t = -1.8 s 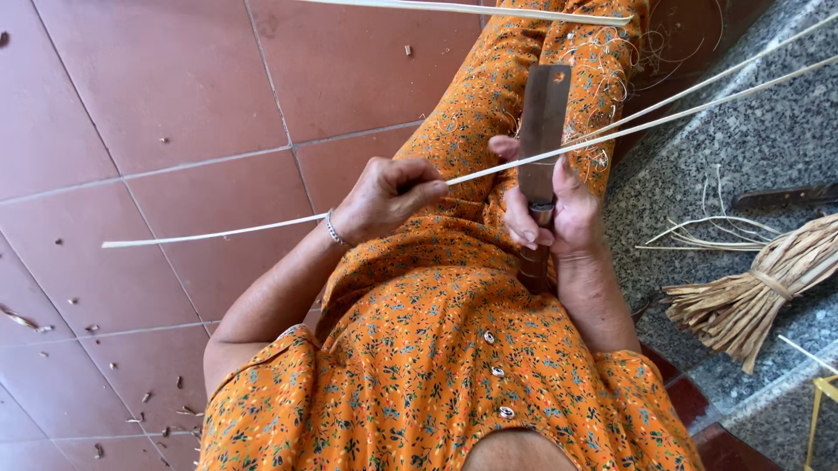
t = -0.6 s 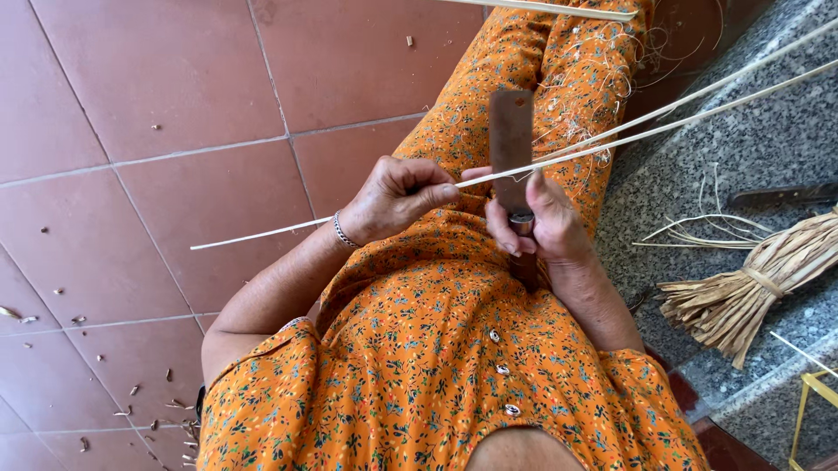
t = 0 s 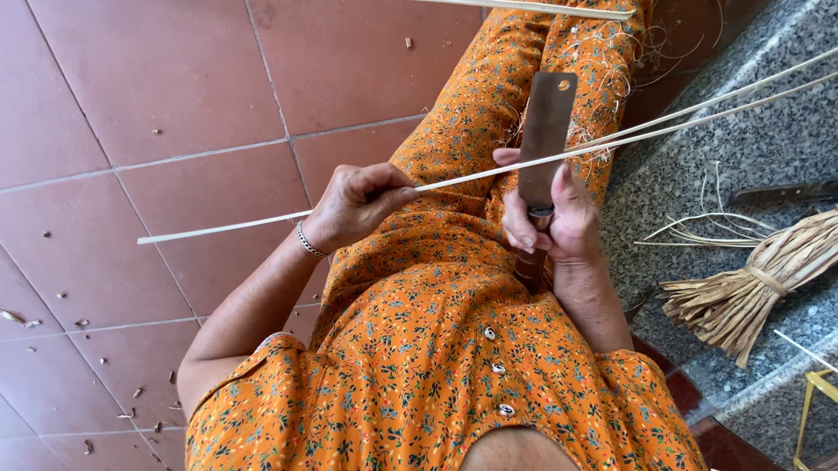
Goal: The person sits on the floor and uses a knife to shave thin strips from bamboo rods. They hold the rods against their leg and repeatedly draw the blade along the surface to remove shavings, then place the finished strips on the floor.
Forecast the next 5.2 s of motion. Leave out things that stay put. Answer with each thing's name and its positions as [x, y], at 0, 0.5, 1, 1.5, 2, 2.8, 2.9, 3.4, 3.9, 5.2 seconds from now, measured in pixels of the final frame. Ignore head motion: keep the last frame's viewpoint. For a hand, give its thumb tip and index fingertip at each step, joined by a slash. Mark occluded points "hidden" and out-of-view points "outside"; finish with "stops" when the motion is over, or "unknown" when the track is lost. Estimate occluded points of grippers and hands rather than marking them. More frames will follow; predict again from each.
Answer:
broad knife with wooden handle: [541, 170] [512, 186] [542, 169] [517, 186] [508, 189] [518, 174] [498, 184] [484, 181] [436, 209] [454, 209]
long pale bamboo strip: [491, 173] [505, 173] [500, 167] [516, 170] [513, 170] [513, 168] [511, 172] [495, 168] [454, 197] [685, 22]
thin tan bamboo strip: [720, 99] [711, 93] [718, 100] [710, 88] [706, 85] [700, 97] [699, 101] [661, 96] [566, 143] hidden
left hand: [416, 193]/[413, 190] [442, 195]/[435, 198] [429, 194]/[425, 190] [435, 201]/[433, 201] [443, 199]/[441, 199] [435, 192]/[434, 188] [445, 197]/[440, 192] [439, 189]/[438, 184] [426, 217]/[422, 214] [422, 181]/[420, 184]
right hand: [576, 165]/[502, 153] [538, 173]/[468, 177] [567, 165]/[496, 155] [546, 174]/[474, 173] [526, 177]/[463, 180] [541, 168]/[462, 166] [522, 177]/[453, 182] [507, 174]/[455, 167] [436, 204]/[414, 209] [461, 178]/[409, 181]

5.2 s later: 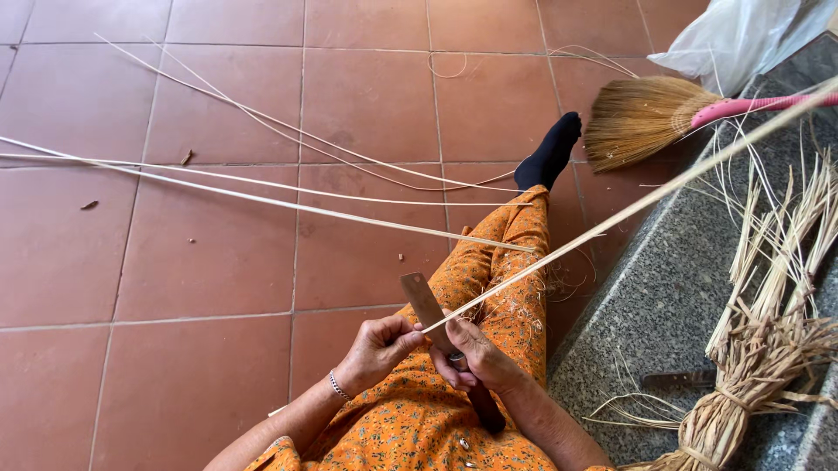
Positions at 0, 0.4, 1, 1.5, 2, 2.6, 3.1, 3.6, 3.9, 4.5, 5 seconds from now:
broad knife with wooden handle: [446, 343] [468, 333] [457, 347] [426, 298] [417, 299] [366, 330] [373, 320] [423, 305] [462, 289] [484, 324] [476, 331]
long pale bamboo strip: [557, 254] [586, 236] [590, 232] [462, 179] [453, 170] [427, 132] [336, 40] [454, 178] [495, 198] [548, 238] [566, 261]
thin tan bamboo strip: hidden hidden hidden hidden [522, 54] [535, 45] outside [503, 37] [540, 112] [604, 198] [602, 196]
left hand: [420, 336]/[418, 341] [414, 338]/[416, 344] [421, 340]/[424, 345] [383, 296]/[395, 293] [372, 305]/[358, 290] [443, 128]/[459, 133] [349, 56]/[358, 6] [466, 148]/[454, 105] [420, 276]/[415, 253] [436, 326]/[437, 330] [437, 345]/[434, 352]
right hand: [453, 318]/[417, 324] [478, 312]/[434, 316] [461, 320]/[428, 342] [426, 274]/[404, 297] [409, 271]/[388, 290] [359, 316]/[358, 331] [373, 308]/[366, 319] [416, 277]/[407, 299] [469, 261]/[446, 272] [479, 310]/[465, 297] [471, 336]/[459, 337]

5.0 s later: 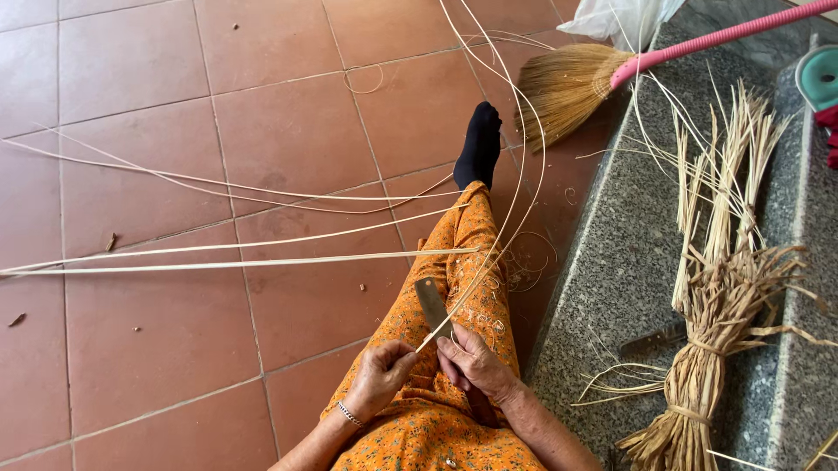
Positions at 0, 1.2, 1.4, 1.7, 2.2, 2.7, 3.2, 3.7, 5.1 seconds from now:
broad knife with wooden handle: [444, 332] [441, 338] [435, 340] [436, 338] [448, 333] [433, 339] [453, 331] [432, 321] [358, 324]
long pale bamboo strip: [508, 243] [514, 259] [512, 259] [510, 255] [516, 253] [515, 242] [534, 252] [510, 236] [438, 235]
thin tan bamboo strip: [521, 177] [532, 185] [532, 186] [533, 182] [537, 183] [531, 175] [548, 192] [533, 170] hidden
left hand: [414, 357]/[413, 365] [413, 363]/[412, 369] [415, 357]/[413, 365] [413, 355]/[413, 366] [406, 368]/[405, 376] [415, 355]/[414, 366] [402, 371]/[405, 379] [402, 344]/[390, 346] [432, 244]/[434, 251]
right hand: [440, 338]/[430, 342] [439, 346]/[428, 347] [433, 350]/[422, 348] [432, 345]/[425, 345] [446, 342]/[432, 339] [428, 346]/[419, 347] [447, 336]/[434, 335] [428, 328]/[417, 319] [383, 355]/[385, 352]

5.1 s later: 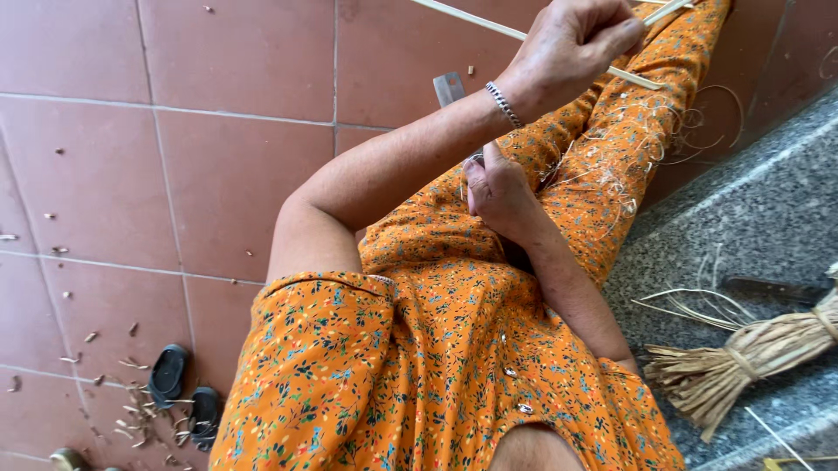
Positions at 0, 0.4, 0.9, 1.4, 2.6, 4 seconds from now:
broad knife with wooden handle: [456, 105] [433, 175] [563, 182] [599, 200] [550, 160] [525, 169]
long pale bamboo strip: [661, 13] outside outside outside [615, 63] [576, 97]
thin tan bamboo strip: hidden hidden outside outside [496, 72] [496, 72]
left hand: [638, 27]/[629, 41] outside [474, 17]/[470, 27] [444, 3]/[441, 3] [510, 138]/[523, 125] [466, 188]/[466, 182]
right hand: [471, 163]/[473, 158] [449, 184]/[447, 177] [573, 177]/[552, 173] [615, 187]/[583, 164] [546, 155]/[543, 119] [523, 167]/[533, 143]

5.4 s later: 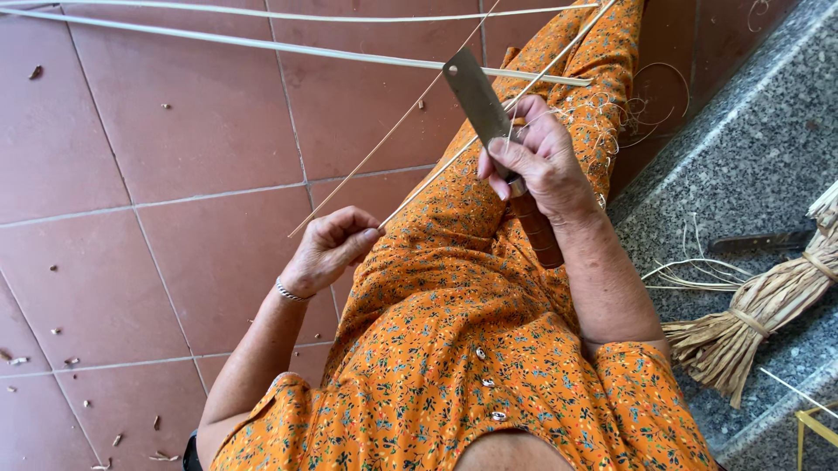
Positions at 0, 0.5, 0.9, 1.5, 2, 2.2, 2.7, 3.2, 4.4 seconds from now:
broad knife with wooden handle: [500, 147] [434, 186] [471, 166] [439, 172] [467, 167] [480, 156] [462, 157] [477, 156] [553, 114]
long pale bamboo strip: [461, 152] [479, 123] [434, 170] [417, 171] [438, 167] [433, 167] [420, 165] [432, 166] [439, 137]
left hand: [375, 234]/[380, 234] [405, 197]/[408, 190] [388, 213]/[390, 210] [385, 195]/[388, 189] [395, 204]/[394, 200] [375, 209]/[376, 206] [372, 204]/[375, 197] [392, 199]/[392, 196] [277, 212]/[279, 211]
right hand: [492, 140]/[503, 119] [432, 195]/[432, 172] [468, 164]/[474, 142] [442, 179]/[445, 155] [466, 167]/[469, 148] [477, 155]/[484, 137] [457, 157]/[466, 139] [472, 153]/[481, 136] [552, 105]/[564, 90]

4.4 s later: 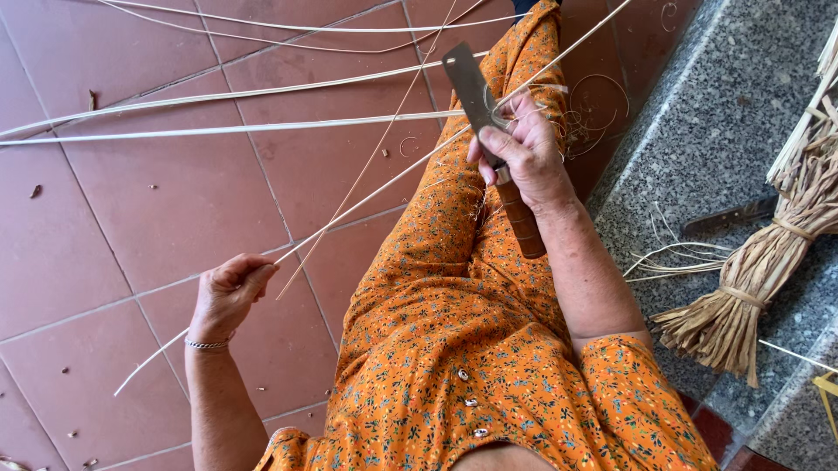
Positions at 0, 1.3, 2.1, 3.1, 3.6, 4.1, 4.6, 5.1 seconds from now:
broad knife with wooden handle: [490, 137] [484, 161] [485, 170] [478, 186] [475, 198] [470, 206] [504, 186] [462, 207]
long pale bamboo strip: [399, 177] [420, 183] [423, 188] [353, 241] [437, 183] [443, 203] [432, 210] [426, 213]
left hand: [271, 271]/[273, 270] [402, 201]/[402, 197] [405, 209]/[404, 203] [439, 153]/[439, 151] [429, 195]/[426, 191] [436, 216]/[435, 208] [417, 225]/[415, 219] [414, 228]/[412, 222]
right hand: [485, 130]/[494, 115] [479, 159]/[486, 145] [479, 169]/[481, 154] [476, 184]/[481, 169] [478, 213]/[470, 164] [467, 204]/[470, 187] [500, 177]/[507, 166] [462, 205]/[463, 191]

